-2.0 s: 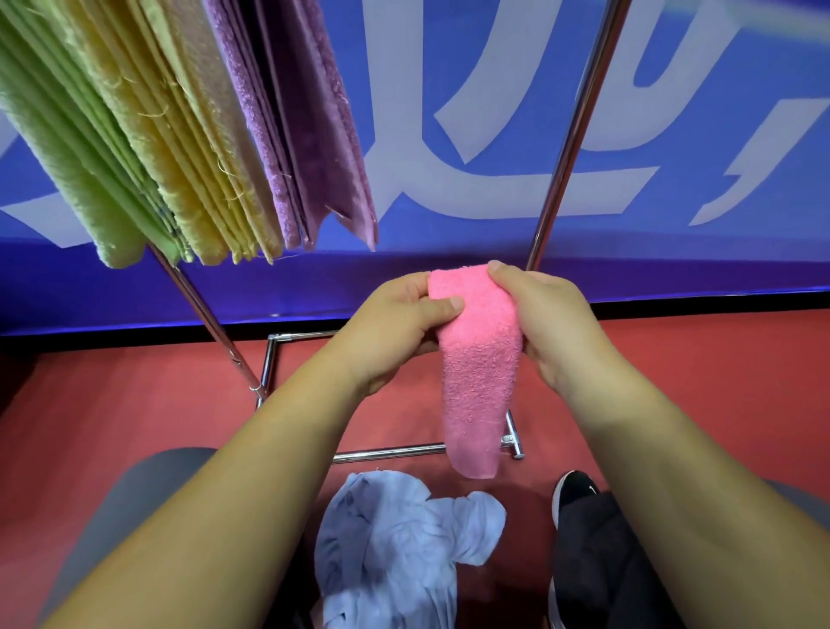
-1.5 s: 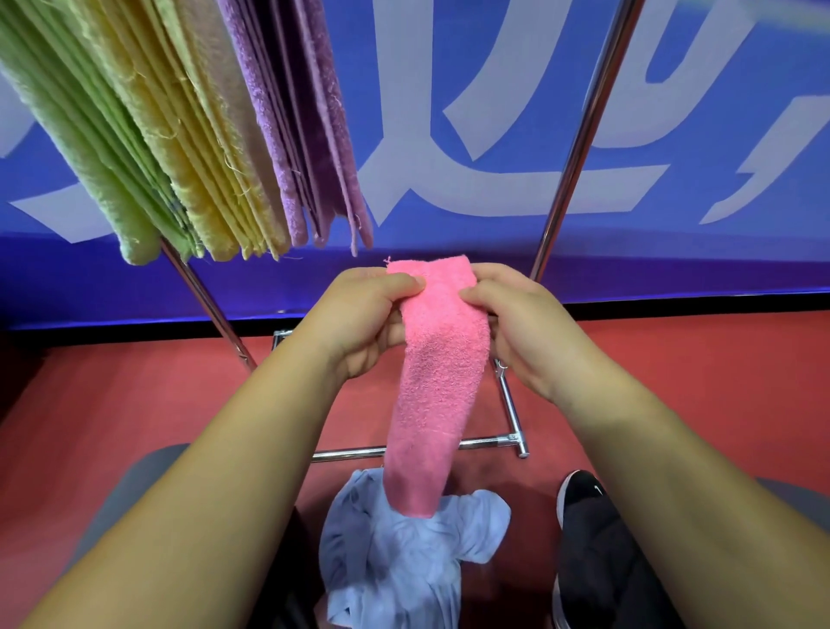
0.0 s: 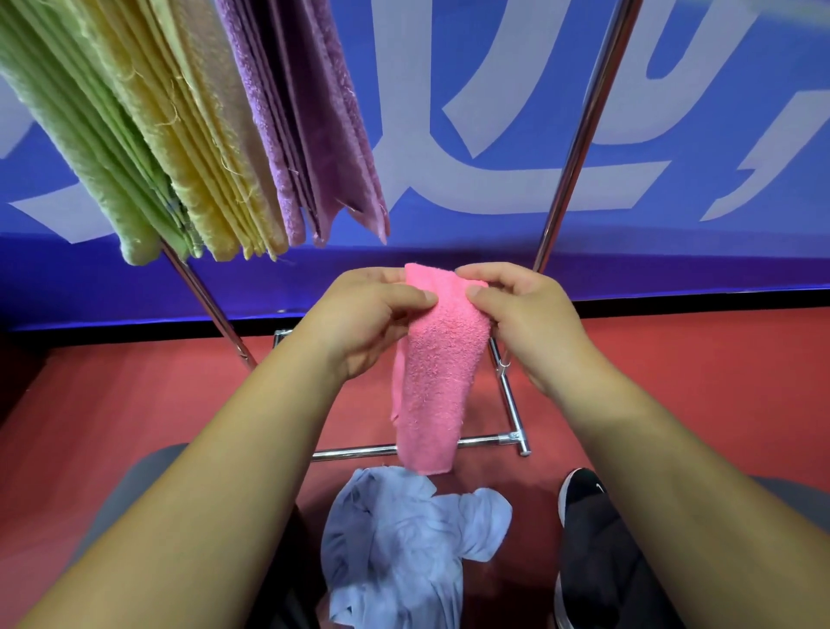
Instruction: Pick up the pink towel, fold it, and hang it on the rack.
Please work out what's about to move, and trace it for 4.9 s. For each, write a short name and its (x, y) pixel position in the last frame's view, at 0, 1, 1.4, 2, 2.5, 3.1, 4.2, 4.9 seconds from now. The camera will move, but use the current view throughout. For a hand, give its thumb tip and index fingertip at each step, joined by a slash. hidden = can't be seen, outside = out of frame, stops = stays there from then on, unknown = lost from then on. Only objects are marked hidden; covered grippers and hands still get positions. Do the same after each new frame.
pink towel: (441, 337) (433, 331) (466, 330) (474, 284) (477, 340) (496, 320) (484, 364) (511, 248)
left hand: (431, 307)/(440, 287) (406, 305)/(416, 252) (425, 324)/(422, 311) (451, 321)/(454, 324) (461, 347)/(457, 327) (487, 334)/(477, 322) (420, 303)/(412, 302) (353, 150)/(369, 132)
right hand: (471, 295)/(459, 276) (459, 305)/(443, 267) (477, 291)/(470, 248) (507, 285)/(498, 235) (510, 285)/(502, 270) (541, 266)/(546, 276) (486, 315)/(487, 320) (519, 144)/(523, 152)

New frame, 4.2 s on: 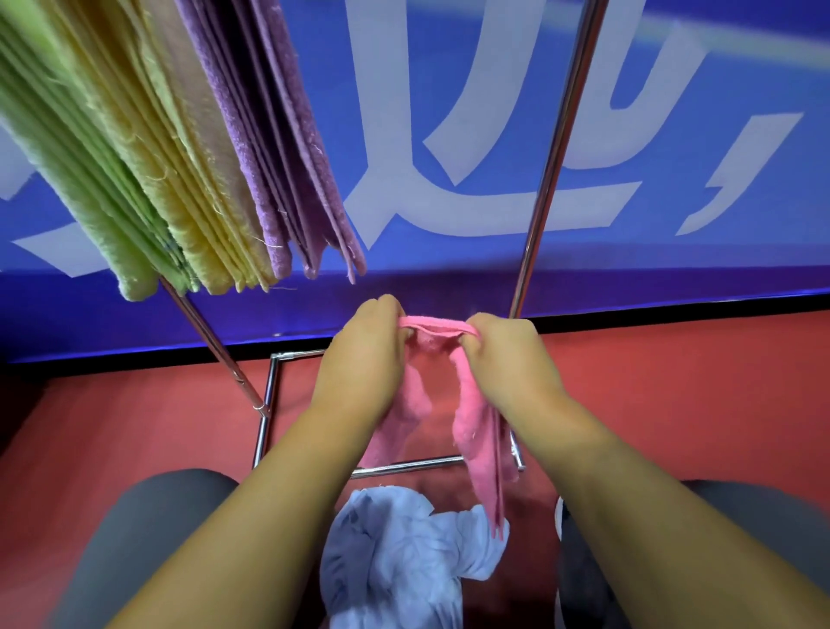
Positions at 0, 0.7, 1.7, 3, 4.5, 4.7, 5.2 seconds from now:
pink towel: (467, 383) (479, 278) (381, 51) (366, 77) (363, 85) (362, 83) (368, 95)
left hand: (404, 327)/(397, 326) (332, 197)/(346, 181) outside (352, 168)/(358, 184) (377, 221)/(366, 223) (353, 227)/(354, 232) (357, 246)/(359, 254)
right hand: (468, 335)/(469, 340) (481, 187)/(486, 192) outside (398, 176)/(397, 182) (398, 216)/(400, 228) (400, 216)/(403, 233) (391, 224)/(399, 236)

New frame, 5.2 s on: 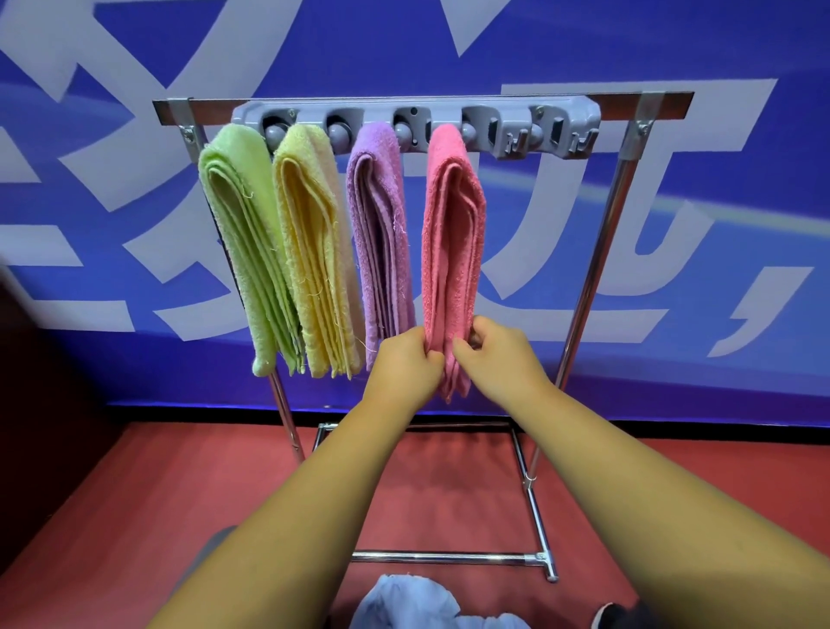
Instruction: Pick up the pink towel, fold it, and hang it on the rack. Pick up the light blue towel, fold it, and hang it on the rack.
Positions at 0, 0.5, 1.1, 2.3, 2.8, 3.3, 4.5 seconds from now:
pink towel: (451, 253) (450, 248) (452, 254) hidden hidden hidden (453, 370)
light blue towel: (482, 623) (482, 623) (482, 623) (482, 623) (442, 601) (441, 604) (451, 604)
left hand: (430, 352)/(432, 359) (417, 358)/(423, 348) (414, 280)/(429, 274) (420, 567)/(421, 581) outside/(417, 623) outside (453, 531)/(440, 534)
right hand: (458, 338)/(462, 347) (473, 357)/(462, 340) (497, 282)/(470, 267) (479, 570)/(474, 583) outside outside (466, 523)/(472, 521)

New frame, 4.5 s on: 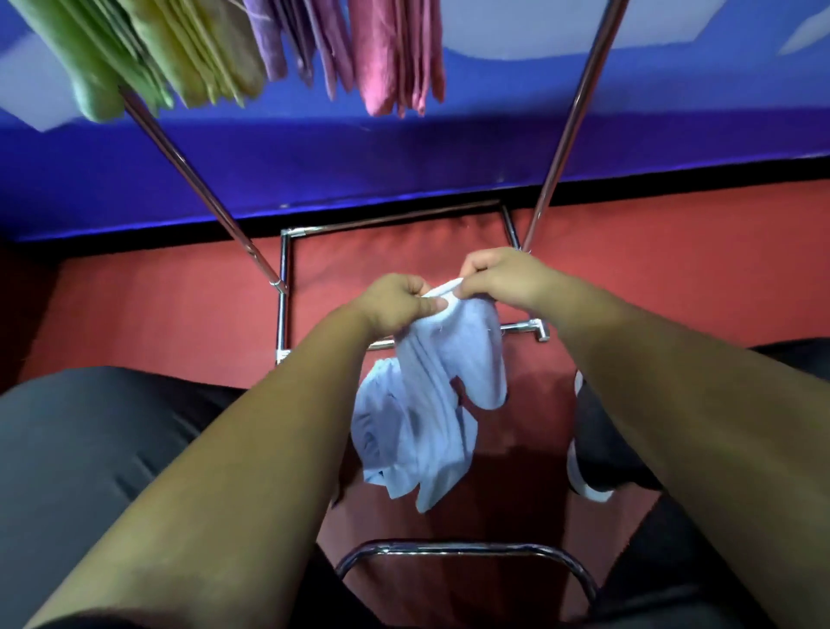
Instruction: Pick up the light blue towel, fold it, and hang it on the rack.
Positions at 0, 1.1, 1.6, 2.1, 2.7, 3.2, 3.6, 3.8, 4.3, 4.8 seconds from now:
light blue towel: (447, 376) hidden hidden (488, 316) (444, 305) hidden (485, 248) (488, 223) (472, 235) (503, 210)
left hand: (443, 309)/(429, 313) (457, 228)/(444, 244) (407, 261)/(387, 264) (452, 209)/(445, 220) (427, 236)/(416, 235) (457, 225)/(450, 227) (399, 235)/(383, 226) (393, 184)/(397, 175) (442, 186)/(434, 190) (445, 196)/(432, 206)
right hand: (459, 297)/(465, 295) (456, 257)/(466, 260) (487, 186)/(474, 196) (492, 234)/(485, 232) (480, 186)/(473, 189) (458, 247)/(453, 241) (480, 175)/(482, 186) (509, 156)/(505, 166) (459, 188)/(462, 194) (496, 142)/(493, 158)

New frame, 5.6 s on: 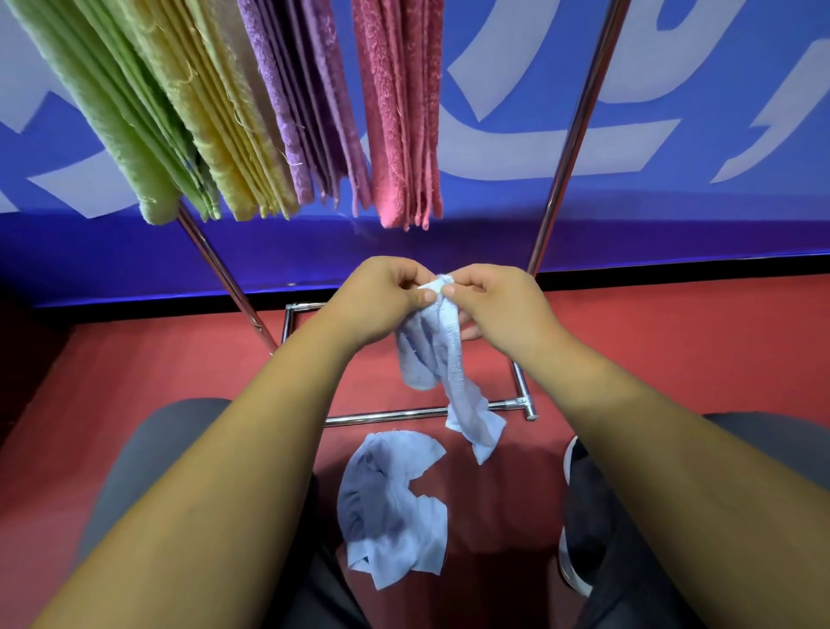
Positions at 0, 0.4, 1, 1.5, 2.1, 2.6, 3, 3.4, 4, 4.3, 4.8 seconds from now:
light blue towel: (445, 363) (439, 360) (461, 337) (435, 371) (447, 367) (450, 365) (454, 350) (476, 331) (463, 307) (462, 281) (436, 240)
left hand: (430, 298)/(434, 299) (431, 307)/(426, 301) (375, 310)/(374, 317) (395, 272)/(401, 265) (443, 311)/(444, 305) (438, 301)/(450, 298) (434, 298)/(434, 292) (398, 314)/(421, 321) (391, 238)/(382, 217) (368, 163)/(380, 144) (314, 12)/(326, 2)
right hand: (450, 290)/(444, 291) (466, 278)/(467, 288) (507, 259)/(511, 277) (438, 355)/(430, 358) (452, 305)/(458, 307) (460, 291)/(467, 287) (475, 273)/(477, 276) (512, 240)/(515, 247) (539, 204)/(543, 206) (563, 135)/(570, 130) outside

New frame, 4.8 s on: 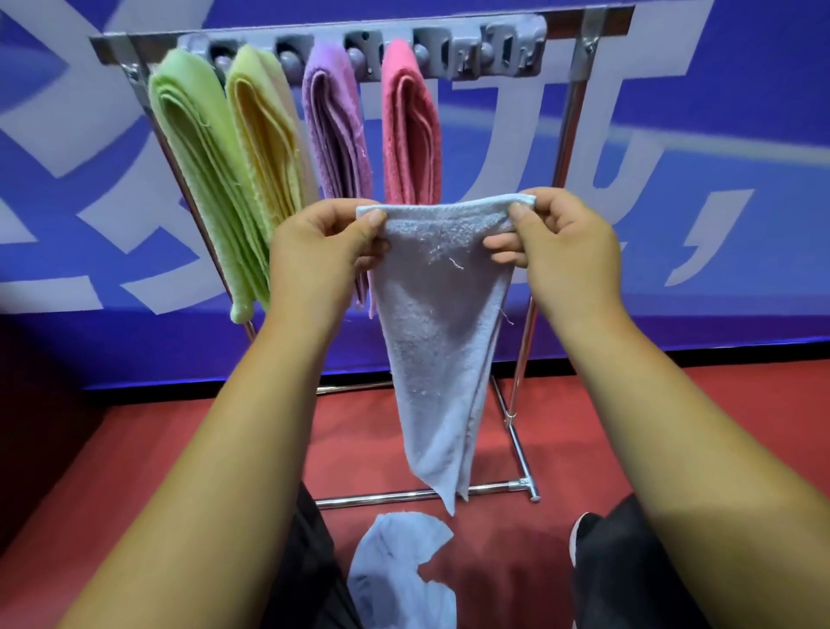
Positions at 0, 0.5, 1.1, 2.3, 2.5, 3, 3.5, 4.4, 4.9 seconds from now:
light blue towel: (441, 337) (437, 357) (436, 383) (444, 400) (446, 400) (449, 401) (448, 399) (447, 390) (446, 385)
left hand: (375, 222)/(381, 216) (373, 241)/(369, 221) (385, 302)/(387, 293) (443, 329)/(445, 307) (446, 327)/(446, 306) (448, 331)/(452, 306) (459, 330)/(442, 306) (444, 325)/(427, 319) (439, 312)/(438, 306)
right hand: (521, 210)/(511, 207) (513, 224)/(503, 223) (492, 294)/(495, 303) (460, 325)/(454, 314) (464, 324)/(456, 313) (466, 323)/(458, 308) (465, 325)/(461, 316) (478, 312)/(470, 310) (465, 316)/(464, 310)

